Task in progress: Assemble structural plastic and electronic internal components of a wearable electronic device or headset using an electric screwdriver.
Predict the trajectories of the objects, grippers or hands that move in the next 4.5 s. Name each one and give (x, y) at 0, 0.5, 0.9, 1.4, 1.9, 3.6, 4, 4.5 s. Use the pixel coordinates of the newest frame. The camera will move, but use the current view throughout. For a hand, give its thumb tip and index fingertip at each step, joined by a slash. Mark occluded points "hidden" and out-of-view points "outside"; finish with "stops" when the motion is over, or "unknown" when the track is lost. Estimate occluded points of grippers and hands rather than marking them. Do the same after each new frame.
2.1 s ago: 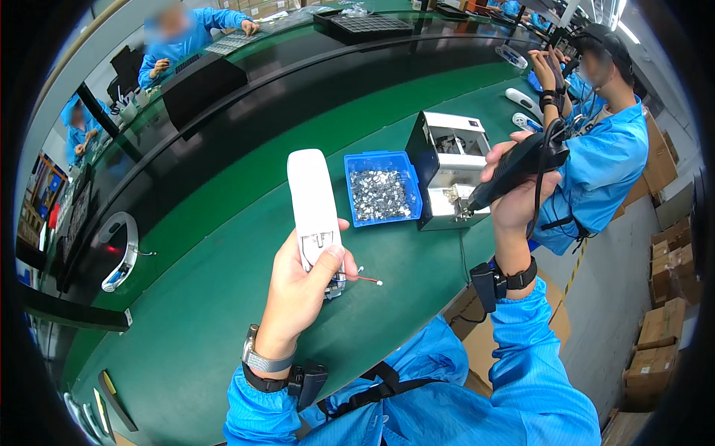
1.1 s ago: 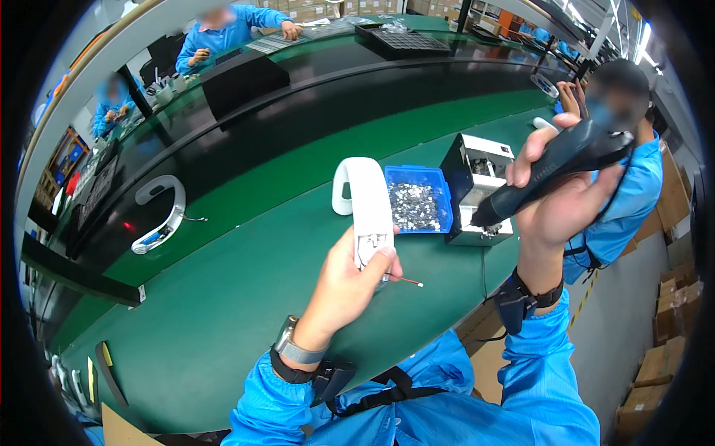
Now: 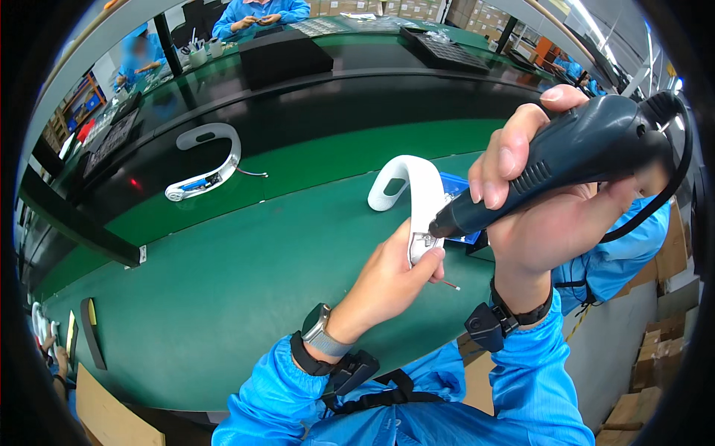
white curved neckband housing: (426, 195) (427, 197) (439, 253) (388, 164) (429, 145) stops
white curved neckband housing: (227, 165) (227, 165) (227, 165) (227, 165) (255, 144) (291, 298) (309, 296) (316, 293)
dark electric screwdriver: (553, 159) (575, 168) (638, 204) (608, 213) (570, 156) stops
left hand: (440, 250)/(439, 237) (432, 259)/(433, 244) (402, 251)/(402, 237) (346, 165)/(356, 152) (274, 153)/(260, 153) (374, 316)/(371, 271) (375, 317)/(374, 270) (376, 317)/(379, 262)
right hand: (652, 179)/(548, 79) (658, 196)/(530, 91) (679, 225)/(618, 108) (508, 279)/(547, 240) (417, 268)/(421, 266) (445, 250)/(447, 248) (441, 248)/(444, 247) (438, 251)/(441, 249)

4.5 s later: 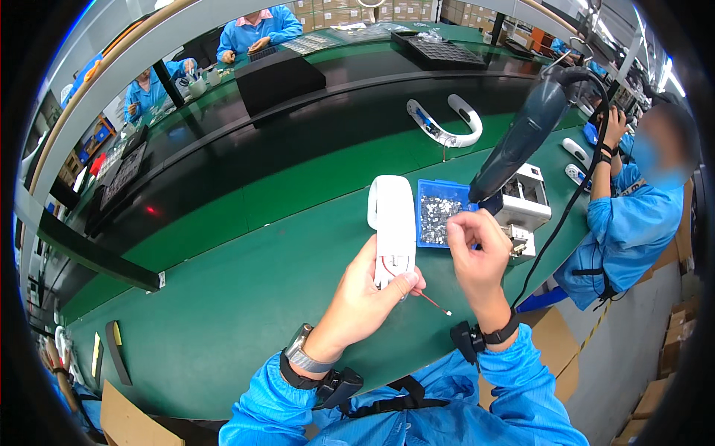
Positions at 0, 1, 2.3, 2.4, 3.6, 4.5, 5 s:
white curved neckband housing: (394, 223) (400, 221) (439, 209) (439, 206) (427, 209) (426, 208) (425, 203)
dark electric screwdriver: (525, 134) (525, 134) (574, 181) (573, 183) (562, 205) (552, 145) (540, 148)
left hand: (416, 276)/(411, 236) (391, 254)/(405, 235) (412, 241)/(425, 246) (413, 238)/(427, 242) (406, 233)/(426, 238) (412, 230)/(432, 235) (413, 227)/(433, 231)
right hand: (454, 222)/(456, 220) (411, 267)/(414, 258) (583, 163)/(556, 139) (576, 169)/(557, 150) (541, 195)/(547, 185) (653, 171)/(500, 76) (638, 169)/(484, 92)

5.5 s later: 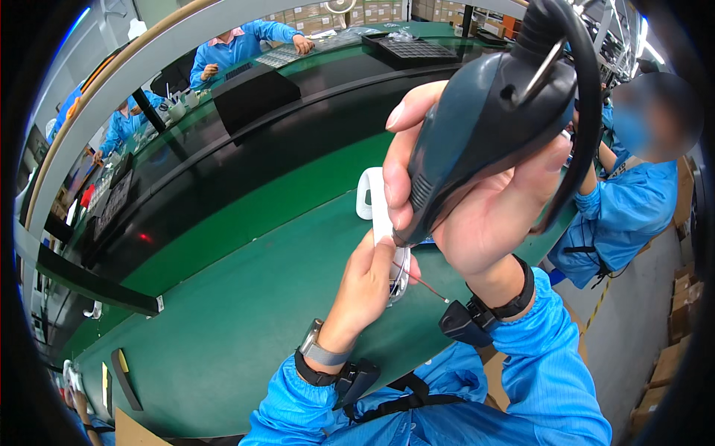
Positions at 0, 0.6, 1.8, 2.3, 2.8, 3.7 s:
white curved neckband housing: (380, 209) (400, 214) (399, 213) (399, 211) (414, 212) (412, 211)
dark electric screwdriver: (475, 139) (560, 192) (552, 205) (559, 205) (583, 209) (570, 218)
left hand: (387, 236)/(406, 233) (421, 262)/(422, 242) (419, 265)/(415, 241) (420, 263)/(396, 218) (445, 281)/(449, 256) (444, 273)/(440, 263)
right hand: (598, 140)/(386, 122) (609, 200)/(546, 158) (589, 224)/(535, 179) (598, 222)/(546, 179) (657, 215)/(595, 153) (645, 228)/(570, 162)

